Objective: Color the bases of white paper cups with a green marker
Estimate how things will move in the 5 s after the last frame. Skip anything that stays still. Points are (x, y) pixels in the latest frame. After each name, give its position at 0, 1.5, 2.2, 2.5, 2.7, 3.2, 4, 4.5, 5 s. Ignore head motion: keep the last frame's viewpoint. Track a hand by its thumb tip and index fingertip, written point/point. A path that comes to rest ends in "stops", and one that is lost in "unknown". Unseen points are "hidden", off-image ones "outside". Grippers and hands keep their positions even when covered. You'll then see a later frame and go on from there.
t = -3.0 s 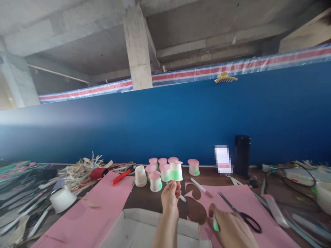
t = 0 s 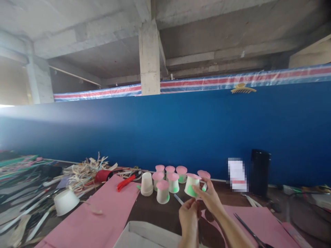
green marker: (205, 187) (197, 188) (199, 192) (198, 191) (197, 191) (207, 181) outside outside outside
left hand: (200, 200)/(200, 204) (202, 220)/(207, 220) (203, 222)/(208, 222) (203, 222)/(208, 222) (202, 221)/(207, 221) (212, 222)/(213, 222) (215, 233)/(222, 241) stops
right hand: (195, 185)/(199, 179) (191, 187)/(195, 182) (193, 190)/(196, 187) (193, 191)/(196, 188) (193, 190)/(195, 188) (200, 175)/(201, 172) (256, 236)/(245, 223) unknown

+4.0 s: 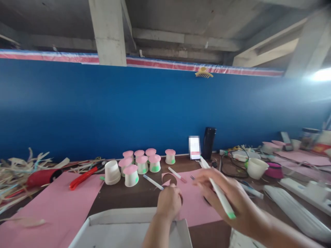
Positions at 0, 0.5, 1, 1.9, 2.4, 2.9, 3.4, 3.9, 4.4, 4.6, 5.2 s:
green marker: (221, 197) (225, 218) (228, 234) (210, 182) (197, 185) (203, 182) (203, 182) (201, 184) (200, 186) (197, 186) (196, 187)

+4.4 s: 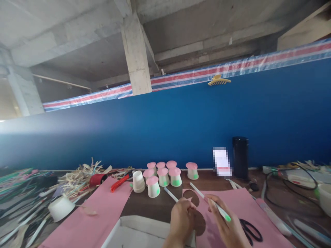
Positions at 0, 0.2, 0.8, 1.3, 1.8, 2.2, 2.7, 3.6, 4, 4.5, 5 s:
green marker: (221, 211) (220, 210) (218, 212) (220, 212) (219, 211) (242, 200) (225, 198) (230, 214) (245, 211) (266, 200) (270, 204)
black scissors: (246, 227) (246, 227) (246, 227) (246, 227) (246, 227) (246, 227) (236, 218) (225, 207) (242, 207) (262, 196) (266, 201)
pink paper sheet with circular cutouts: (237, 210) (237, 210) (237, 210) (237, 210) (237, 210) (237, 210) (237, 210) (237, 210) (237, 210) (236, 220) (235, 232)
left hand: (189, 208)/(197, 211) (190, 208)/(197, 211) (191, 209)/(198, 213) (191, 211)/(198, 213) (185, 205)/(194, 203) (168, 196)/(169, 184) (184, 204)/(193, 198) (185, 204)/(194, 201) (187, 204)/(196, 203) unknown
right hand: (212, 203)/(208, 196) (209, 205)/(206, 198) (208, 207)/(205, 198) (209, 206)/(206, 200) (209, 205)/(205, 198) (232, 193)/(237, 183) (228, 202)/(222, 186) (240, 214)/(232, 209) (255, 213)/(246, 203) (269, 199)/(266, 191) (268, 198)/(271, 196)

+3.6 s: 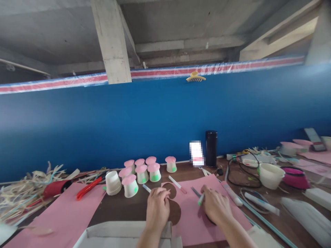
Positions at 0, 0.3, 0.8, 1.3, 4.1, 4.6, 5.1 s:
green marker: (201, 199) (212, 194) (228, 182) (230, 185) (213, 183) stops
black scissors: (198, 194) (210, 191) (225, 179) (227, 182) (224, 195) stops
pink paper sheet with circular cutouts: (197, 215) (197, 215) (201, 214) (204, 213) (200, 204) stops
plain white paper cup: (113, 183) (113, 183) (113, 183) (113, 183) (112, 184) (108, 187) (119, 193)
right hand: (209, 197)/(203, 194) (220, 194)/(213, 187) (229, 180)/(228, 174) (229, 180)/(231, 178) unknown

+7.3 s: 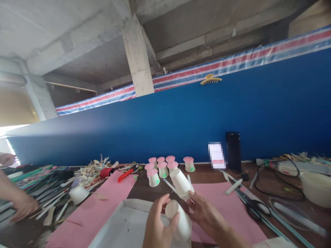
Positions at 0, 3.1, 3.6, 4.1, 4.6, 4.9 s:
plain white paper cup: (178, 219) (123, 182) stops
plain white paper cup: (181, 183) hidden hidden (190, 208) (194, 205) (204, 199)
left hand: (176, 210)/(168, 195) (145, 173)/(144, 171) (144, 182)/(146, 182) (163, 182)/(167, 175) (178, 184)/(180, 179) (183, 186)/(187, 182)

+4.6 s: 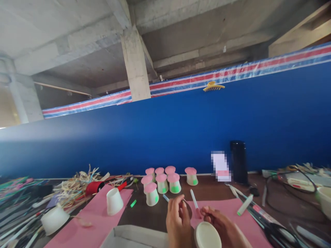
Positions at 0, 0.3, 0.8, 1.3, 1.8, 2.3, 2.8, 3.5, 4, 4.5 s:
plain white paper cup: (207, 236) (218, 226) (225, 220) (226, 219) (190, 200) (169, 193) (174, 193) (176, 194) (178, 195) (181, 196)
left hand: (183, 206)/(185, 198) (190, 208)/(193, 202) (216, 241)/(209, 207) outside/(207, 203) (193, 205)/(187, 195) (172, 194)/(169, 192) (179, 195)/(173, 191) (181, 196)/(177, 193) (183, 199)/(178, 194) (185, 199)/(181, 195)
right hand: (210, 207)/(205, 208) (218, 201)/(217, 200) (226, 199)/(224, 196) (226, 199)/(224, 197) (222, 201)/(216, 198) (214, 206)/(210, 205) (207, 225)/(203, 230) (241, 210)/(239, 202) (238, 212)/(237, 208) (238, 214)/(242, 210)

